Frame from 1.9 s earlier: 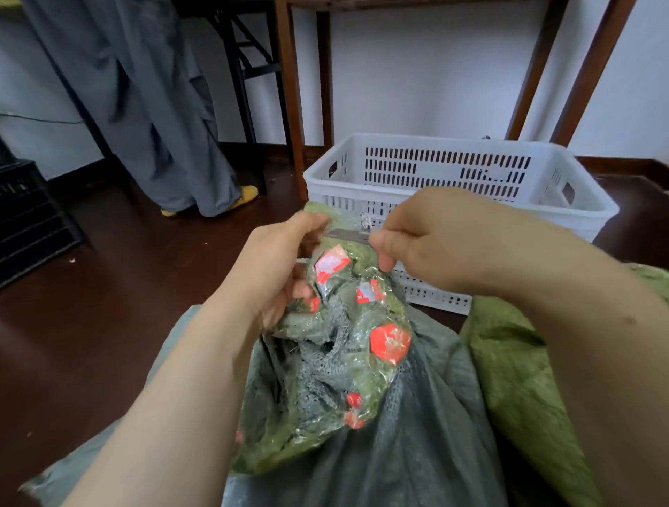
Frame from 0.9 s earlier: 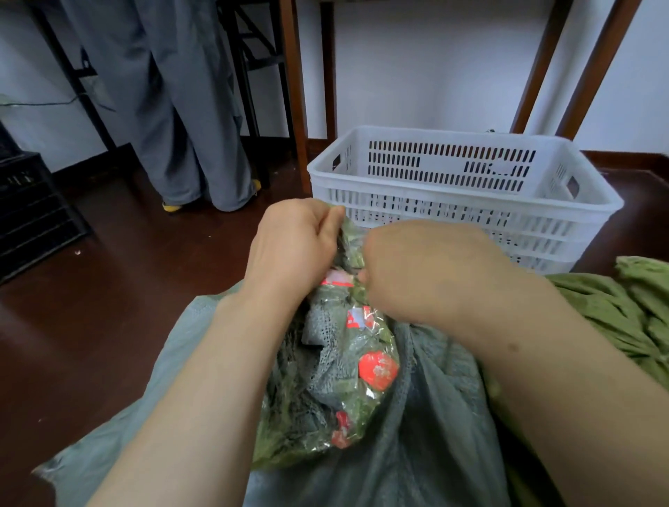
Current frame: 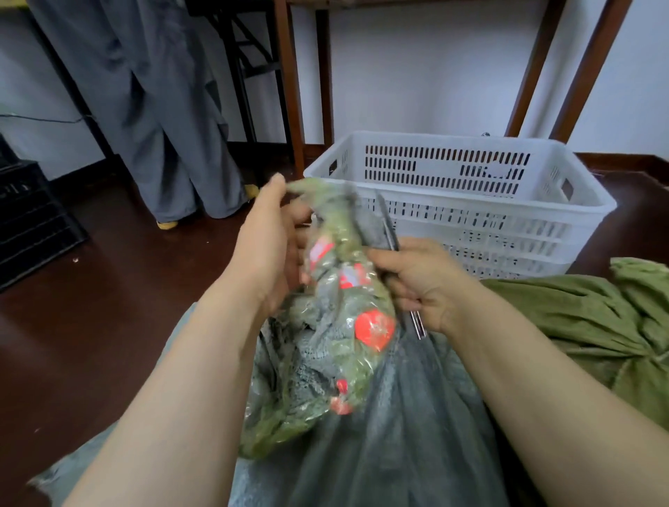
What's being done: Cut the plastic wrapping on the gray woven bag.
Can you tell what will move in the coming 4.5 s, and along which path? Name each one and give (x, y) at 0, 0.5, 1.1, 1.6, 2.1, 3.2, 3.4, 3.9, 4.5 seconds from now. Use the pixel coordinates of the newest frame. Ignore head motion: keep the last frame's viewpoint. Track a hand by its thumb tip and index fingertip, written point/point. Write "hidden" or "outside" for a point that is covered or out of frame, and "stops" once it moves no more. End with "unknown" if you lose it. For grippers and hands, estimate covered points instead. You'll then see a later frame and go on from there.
slim metal knife: (398, 261) (428, 197) (403, 241) (378, 238) (439, 306) (449, 264) (443, 251) (418, 226) (395, 221)
left hand: (284, 177)/(343, 203) (346, 268)/(334, 244) (369, 267)/(359, 276) (347, 251)/(344, 244) (331, 237)/(327, 236) (316, 225)/(316, 227) (309, 227)/(319, 210) (331, 259)/(318, 264) (390, 267)/(348, 275)
right hand: (353, 255)/(366, 265) (392, 212)/(400, 224) (354, 236)/(374, 255) (385, 249)/(379, 265) (360, 253)/(362, 279) (411, 269)/(412, 284) (379, 237)/(393, 259) (373, 228)/(377, 239) (351, 214)/(360, 234)

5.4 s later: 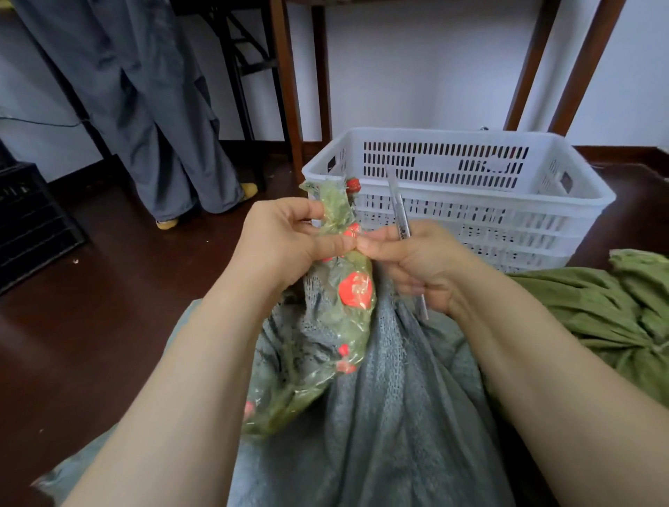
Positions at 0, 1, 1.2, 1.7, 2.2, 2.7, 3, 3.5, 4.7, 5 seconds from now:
slim metal knife: (406, 235) (364, 236) (353, 241) (361, 249) (368, 259) (376, 268) (393, 248) (404, 231) (381, 228) (378, 260)
left hand: (359, 241)/(333, 214) (341, 198)/(325, 241) (347, 200)/(330, 244) (347, 207)/(324, 244) (356, 204)/(345, 238) (297, 207)/(287, 243) (310, 203)/(321, 240) (334, 278)/(330, 233) (349, 227)/(329, 260) (334, 217)/(317, 229)
right hand: (351, 245)/(359, 251) (373, 227)/(402, 240) (370, 237)/(391, 238) unknown

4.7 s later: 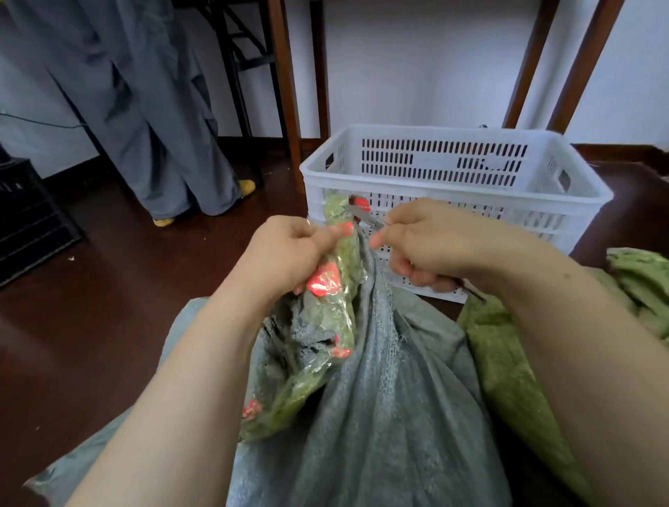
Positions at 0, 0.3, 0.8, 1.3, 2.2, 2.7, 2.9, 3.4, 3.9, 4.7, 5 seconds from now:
gray woven bag with taped mouth: (345, 376) (342, 373) (342, 373) (340, 370) (335, 369) (335, 371) (333, 372) (340, 363) (341, 374) (340, 356) (334, 382)
slim metal knife: (378, 226) (375, 259) (380, 261) (383, 266) (377, 240) (385, 230) (384, 245) (401, 210) (411, 214) (417, 161) (376, 238)
left hand: (346, 225)/(326, 258) (331, 215)/(314, 227) (329, 208)/(325, 212) (309, 195)/(305, 197) (318, 197)/(334, 213) (331, 219)/(329, 223) (338, 230)/(342, 232) (342, 199)/(318, 228) (323, 260)/(307, 274) (329, 267)/(318, 263) (319, 273)/(318, 274)
right hand: (380, 235)/(371, 250) (352, 225)/(339, 252) (347, 229)/(336, 254) (339, 247)/(331, 269) (333, 240)/(340, 253) (336, 234)/(349, 237) (335, 235)/(336, 243) (356, 223)/(367, 218) (360, 231)/(378, 241) (380, 171)/(380, 168) (375, 240)/(375, 246)

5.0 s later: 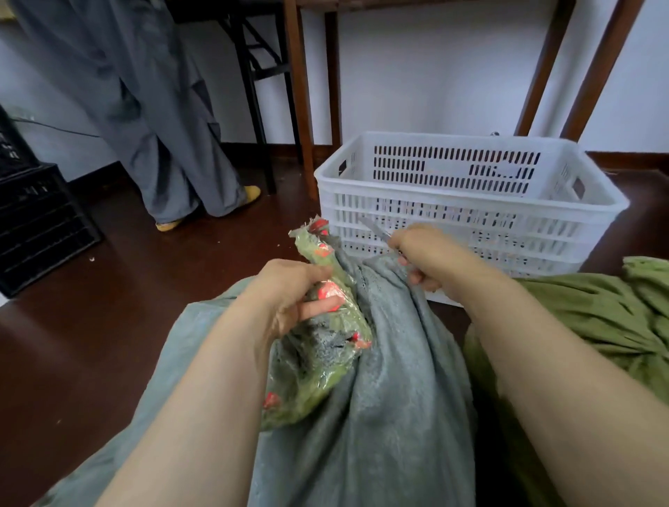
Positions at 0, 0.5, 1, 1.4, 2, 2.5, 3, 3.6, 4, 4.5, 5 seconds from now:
gray woven bag with taped mouth: (350, 382) (348, 383) (346, 384) (350, 380) (347, 381) (349, 386) (344, 382) (342, 381) (346, 362) (353, 364) (348, 369)
slim metal knife: (391, 243) (387, 264) (379, 262) (364, 275) (356, 280) (361, 282) (365, 284) (385, 266) (414, 223) (410, 217) (398, 233)
left hand: (336, 276)/(335, 277) (346, 253)/(342, 265) (349, 253)/(346, 263) (342, 255)/(336, 270) (339, 232)/(332, 254) (329, 222)/(318, 243) (304, 217)/(299, 246) (324, 201)/(332, 224) (354, 242)/(289, 209) (385, 256)/(357, 262) (352, 246)/(358, 258)
right hand: (391, 244)/(390, 250) (388, 262)/(399, 282) (387, 254)/(399, 264) (373, 261)/(398, 266) (361, 269)/(381, 275) (349, 281)/(369, 289) (365, 288)/(377, 308) (338, 273)/(344, 275) (381, 218)/(380, 228) (364, 219)/(373, 222) (351, 231)/(362, 244)

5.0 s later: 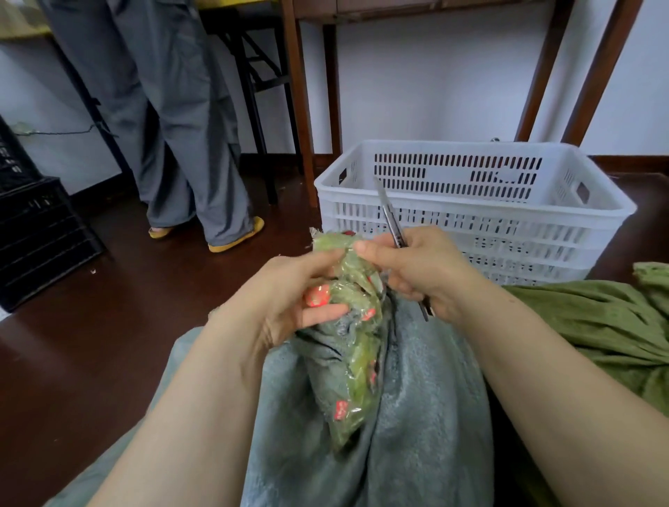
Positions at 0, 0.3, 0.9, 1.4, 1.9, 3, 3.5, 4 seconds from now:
gray woven bag with taped mouth: (350, 387) (357, 384) (359, 378) (362, 385) (358, 382) (355, 381) (364, 383) (360, 389)
slim metal knife: (400, 244) (395, 251) (374, 252) (368, 270) (362, 287) (421, 223) (411, 231) (413, 336)
left hand: (353, 257)/(359, 269) (334, 240)/(334, 260) (342, 227)/(348, 249) (339, 242)/(337, 272) (330, 213)/(315, 248) (357, 302)/(343, 286) (386, 271)/(369, 294) (313, 249)/(306, 264)
right hand: (352, 241)/(363, 255) (393, 239)/(393, 262) (383, 244)/(388, 251) (384, 263)/(381, 267) (376, 279)/(389, 289) (394, 234)/(400, 248) (372, 235)/(373, 240) (402, 371)/(415, 360)

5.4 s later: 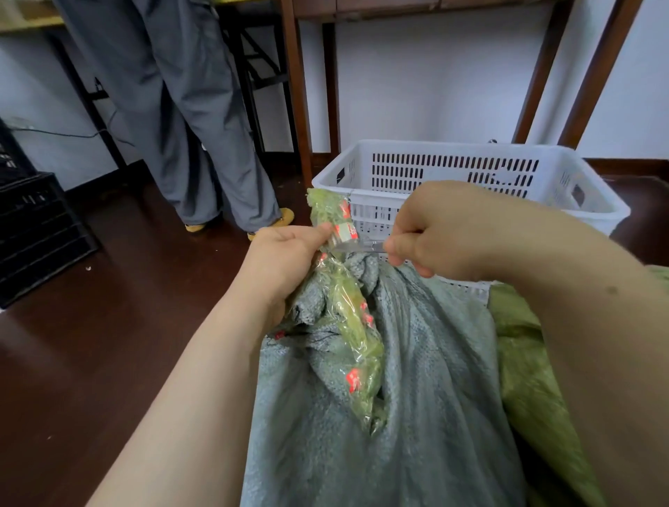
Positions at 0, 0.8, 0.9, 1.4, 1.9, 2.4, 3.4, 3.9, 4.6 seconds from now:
gray woven bag with taped mouth: (366, 376) (364, 391) (368, 392) (360, 396) (362, 392) (365, 385) (364, 382) (371, 388) (365, 399)
slim metal knife: (374, 248) (342, 276) (348, 278) (338, 292) (419, 241) (413, 242) (387, 236) (363, 271) (334, 295)
left hand: (335, 221)/(339, 238) (331, 224)/(329, 242) (331, 224)/(331, 243) (317, 231)/(310, 252) (319, 227)/(325, 256) (366, 277)/(336, 266) (345, 248)/(340, 259) (339, 227)/(337, 252) (329, 227)/(312, 255)
right hand: (379, 235)/(392, 251) (356, 268)/(373, 276) (360, 270)/(380, 278) (352, 282)/(368, 291) (378, 248)/(392, 268) (378, 251)/(390, 254) (392, 237)/(387, 264) (379, 266)/(383, 286) (346, 289)/(363, 300)

